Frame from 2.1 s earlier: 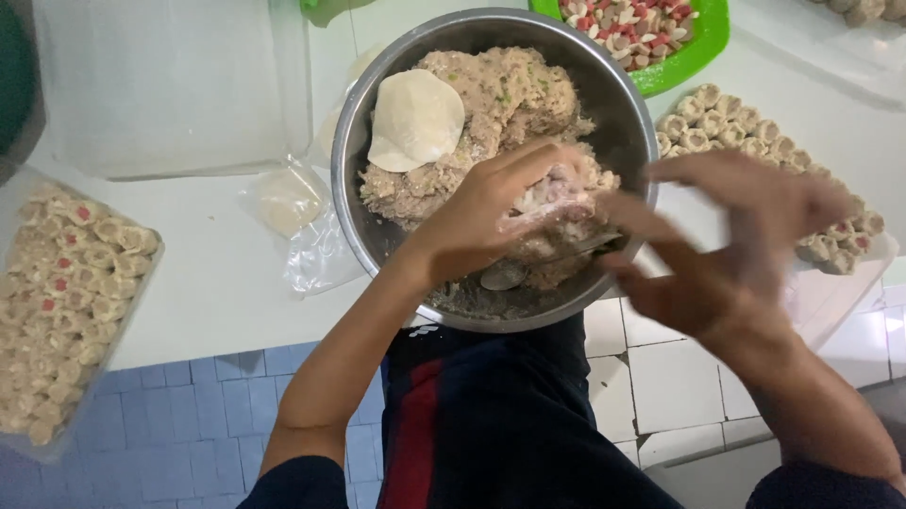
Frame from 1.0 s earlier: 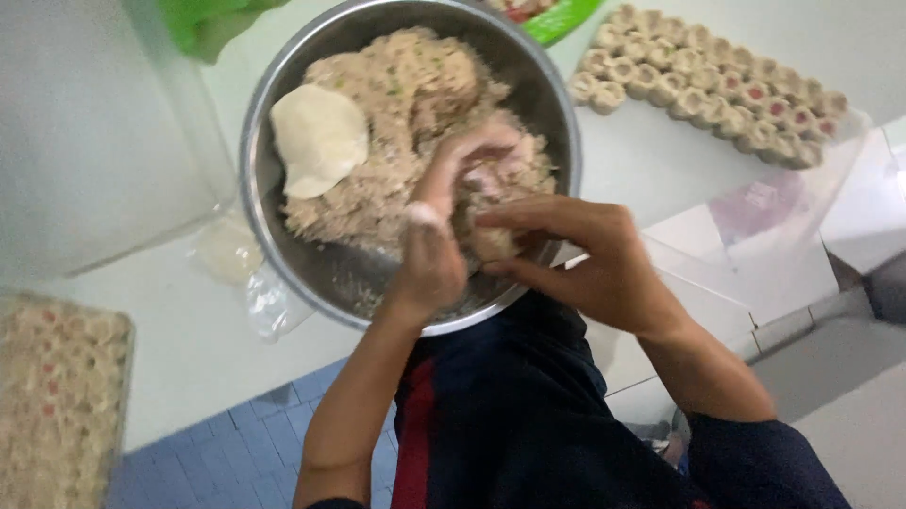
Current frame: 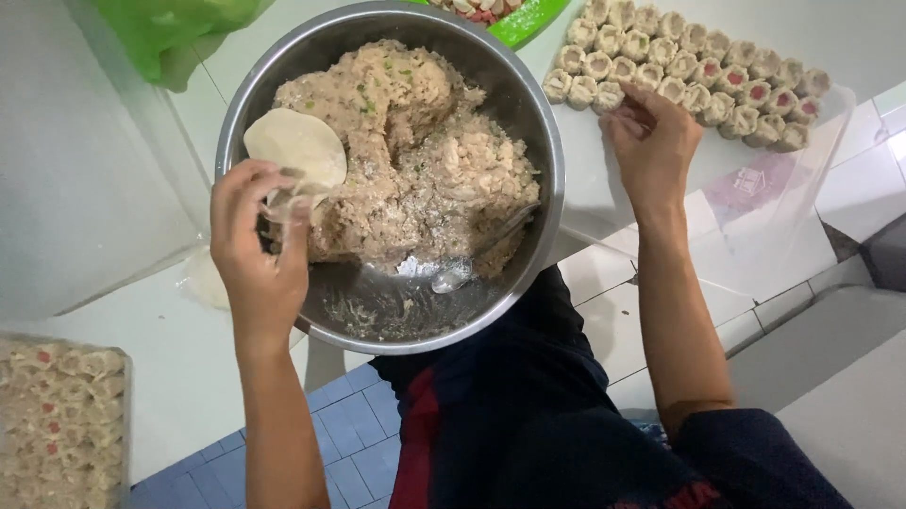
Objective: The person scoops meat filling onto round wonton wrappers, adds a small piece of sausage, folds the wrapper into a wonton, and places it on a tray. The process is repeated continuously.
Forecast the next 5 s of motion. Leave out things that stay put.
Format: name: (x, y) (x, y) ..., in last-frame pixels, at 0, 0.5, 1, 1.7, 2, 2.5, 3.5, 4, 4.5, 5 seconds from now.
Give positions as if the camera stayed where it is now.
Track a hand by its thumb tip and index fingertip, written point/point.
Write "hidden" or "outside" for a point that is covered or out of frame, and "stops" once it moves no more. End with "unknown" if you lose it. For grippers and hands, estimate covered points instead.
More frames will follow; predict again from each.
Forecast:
metal spoon: (484, 250) (484, 250) (475, 252) (374, 260) (371, 251) (382, 252) (465, 196) (487, 176) (502, 133) (495, 109)
round wonton wrapper: (297, 151) (308, 150) (241, 158) (252, 195) (263, 181) (252, 188) (420, 197) (385, 172) (365, 168) (433, 225)
left hand: (298, 201)/(294, 182) (312, 190)/(304, 187) (169, 174)/(181, 167) (190, 195)/(202, 169) (217, 181)/(190, 152) (185, 195)/(209, 174) (334, 214)/(383, 180) (312, 181)/(338, 146) (298, 184)/(333, 129) (502, 245)/(438, 153)
right hand: (610, 118)/(623, 86) (576, 148)/(575, 131) (509, 238)/(527, 207) (396, 276)/(405, 291) (388, 267)/(400, 300) (391, 276)/(384, 258) (479, 213)/(509, 234) (514, 211)/(526, 218) (503, 186)/(522, 189) (489, 176)/(456, 179)

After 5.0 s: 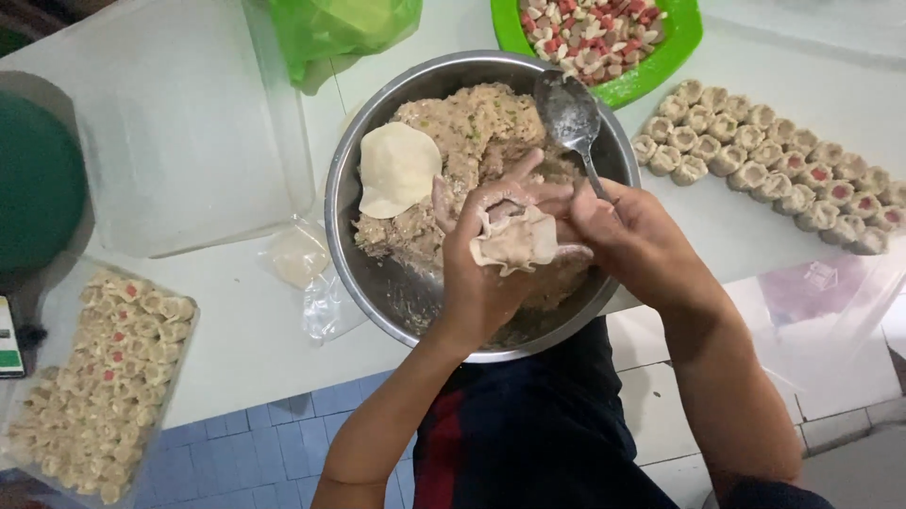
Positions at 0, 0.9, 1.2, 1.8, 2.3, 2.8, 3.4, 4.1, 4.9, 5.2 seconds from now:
metal spoon: (586, 156) (571, 209) (558, 206) (544, 198) (566, 179) (553, 204) (550, 214) (628, 205) (581, 186) (565, 203)
round wonton wrapper: (515, 239) (455, 186) (467, 188) (465, 194) (470, 196) (474, 198) (478, 205) (460, 202) (496, 180) (488, 194)
left hand: (579, 265)/(538, 177) (480, 214)/(490, 152) (475, 205)/(484, 185) (503, 202)/(494, 186) (510, 222)/(507, 161) (510, 218)/(503, 191) (480, 194)/(509, 181) (500, 227)/(471, 204) (507, 211)/(515, 167) (523, 221)/(518, 175)
right hand: (575, 207)/(540, 207) (594, 249)/(588, 229) (572, 244)/(585, 228) (552, 232)/(577, 229) (564, 214)/(598, 219) (562, 233)/(589, 245) (566, 240)/(569, 240) (660, 237)/(666, 222) (584, 225)/(639, 235) (574, 234)/(628, 246)

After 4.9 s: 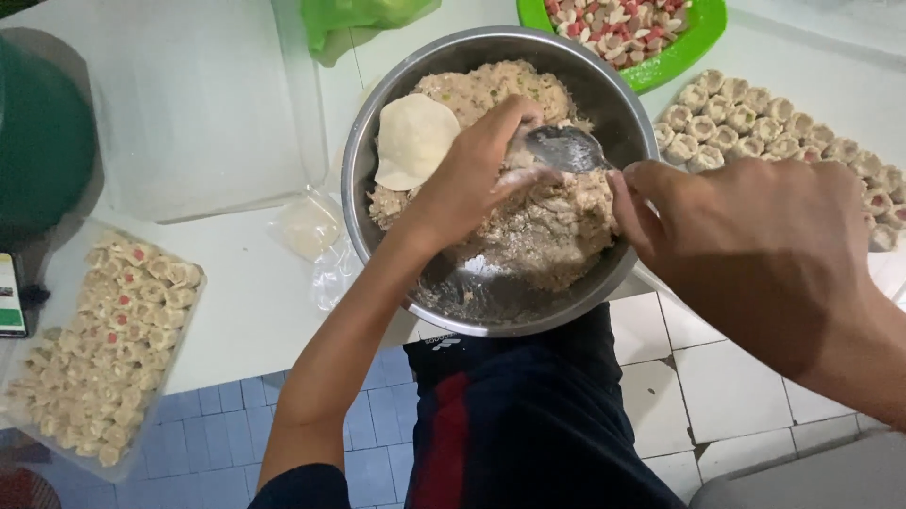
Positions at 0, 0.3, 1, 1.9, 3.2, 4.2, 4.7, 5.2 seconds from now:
metal spoon: (603, 164) (586, 181) (579, 175) (606, 165) (553, 260) stops
round wonton wrapper: (521, 150) (513, 163) hidden (514, 158) (552, 167) (500, 191) (497, 204) (500, 207)
left hand: (529, 183)/(543, 136) (545, 193)/(546, 143) (556, 181)/(551, 139) (544, 182)/(552, 132) (515, 187)/(552, 69) (544, 209)/(525, 202) (544, 208)/(514, 199) (529, 203)/(520, 195)
right hand: (612, 192)/(666, 207) (602, 201)/(655, 216) (598, 196)/(642, 216) (611, 183)/(652, 214) (543, 194)/(556, 138) (694, 46)/(706, 28) (618, 27)/(601, 10) outside

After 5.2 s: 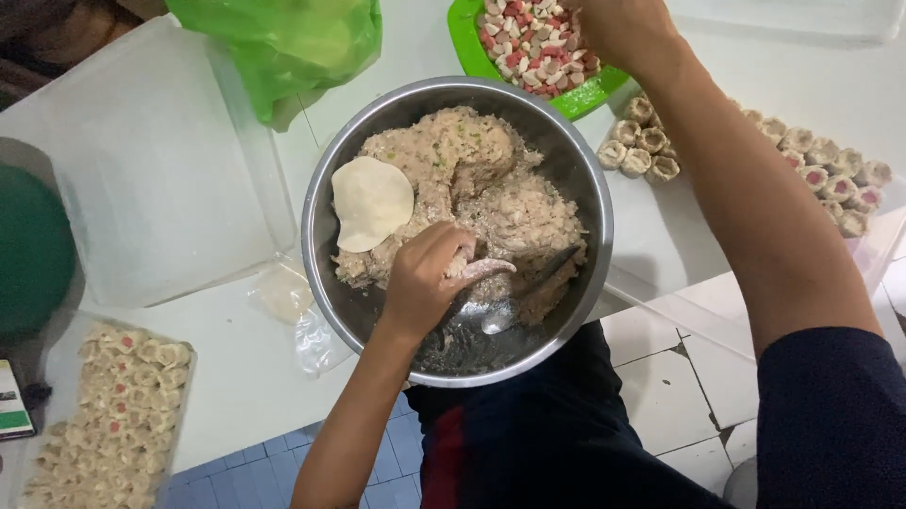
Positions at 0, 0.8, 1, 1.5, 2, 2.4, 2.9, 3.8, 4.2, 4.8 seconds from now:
round wonton wrapper: (457, 263) (461, 267) (465, 267) (462, 263) (438, 244) (493, 273) (488, 297) (499, 279) (491, 260) (489, 277)
small sausage piece: hidden hidden hidden hidden (515, 140) (501, 285) (491, 290) hidden hidden hidden
left hand: (486, 254)/(474, 249) (496, 277)/(478, 254) (492, 281)/(479, 253) (492, 268)/(479, 247) (501, 245)/(473, 231) (549, 273)/(534, 248) (559, 294)/(524, 277) (556, 278)/(539, 250) (542, 260)/(528, 242) (528, 252)/(524, 261)
right hand: (575, 23)/(564, 9) (552, 32)/(553, 23) (539, 33)/(542, 30) (530, 11)/(526, 23) (530, 154)/(527, 136) (532, 298)/(532, 296) (504, 307)/(507, 283) (501, 283)/(512, 270) (522, 253)/(568, 219) (518, 266)/(541, 238)

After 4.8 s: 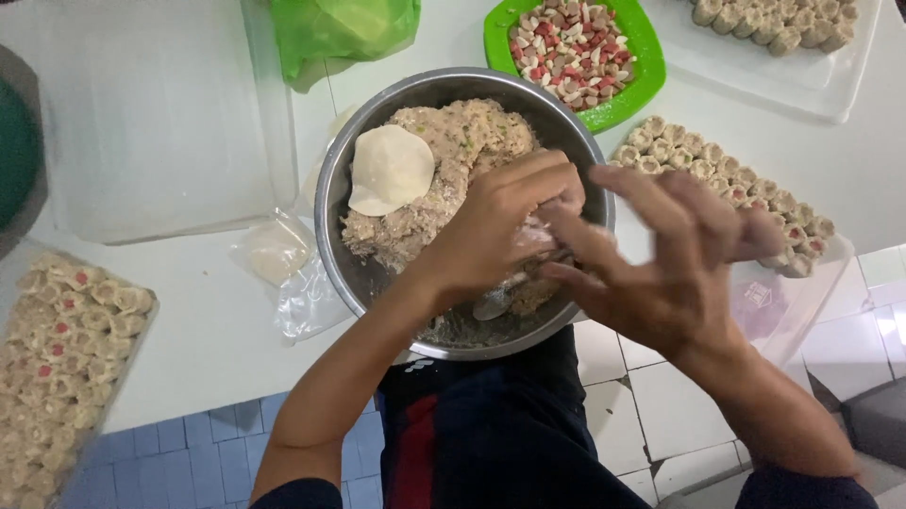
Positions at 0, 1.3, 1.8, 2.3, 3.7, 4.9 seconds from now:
metal spoon: (521, 288) (521, 288) (521, 288) (521, 288) (490, 287) (417, 273)
round wonton wrapper: (535, 226) (536, 221) (697, 221) (675, 201) (693, 214) (693, 214)
round wonton wrapper: (392, 165) (392, 165) (408, 163) (395, 169) (388, 156) (328, 156)
left hand: (561, 219)/(565, 219) (495, 153)/(595, 155) (432, 176)/(423, 156) (404, 175)/(400, 170) (358, 149)/(367, 180) (293, 136)/(280, 116)
right hand: (547, 232)/(579, 204) (523, 255)/(534, 197) (682, 222)/(708, 212) (668, 218)/(691, 198) (527, 254)/(536, 305) (431, 283)/(448, 308)

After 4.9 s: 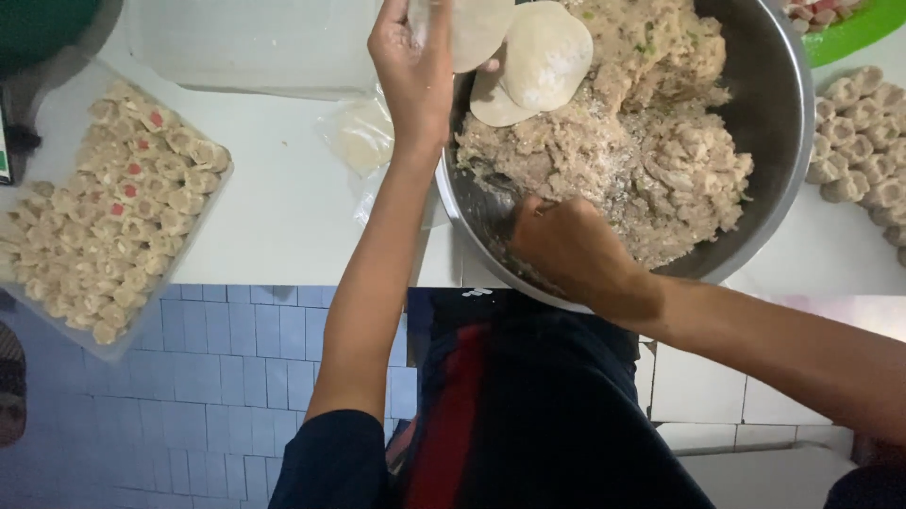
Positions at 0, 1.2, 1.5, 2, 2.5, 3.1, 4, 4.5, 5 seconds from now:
metal spoon: (512, 195) (673, 210) (683, 177) (661, 176) (680, 195) (599, 212) (532, 234) (648, 169) (643, 181)
round wonton wrapper: (467, 25) (628, 203) (562, 137) (604, 151) (617, 162) (472, 73) (440, 51) (598, 132) (617, 148)
left hand: outside (614, 181)/(601, 165) (531, 124)/(541, 108) (607, 146)/(586, 125) (617, 156)/(557, 149) (457, 85)/(451, 50) (413, 49)/(398, 23) (559, 125)/(563, 104) (599, 164)/(607, 111)
right hand: (535, 212)/(551, 244) (735, 230)/(724, 235) (752, 232)/(754, 266) (725, 212)/(701, 230) (750, 226)/(723, 239) (663, 254)/(656, 250) (556, 246)/(545, 264) (700, 198)/(702, 228) (700, 218)/(691, 244)

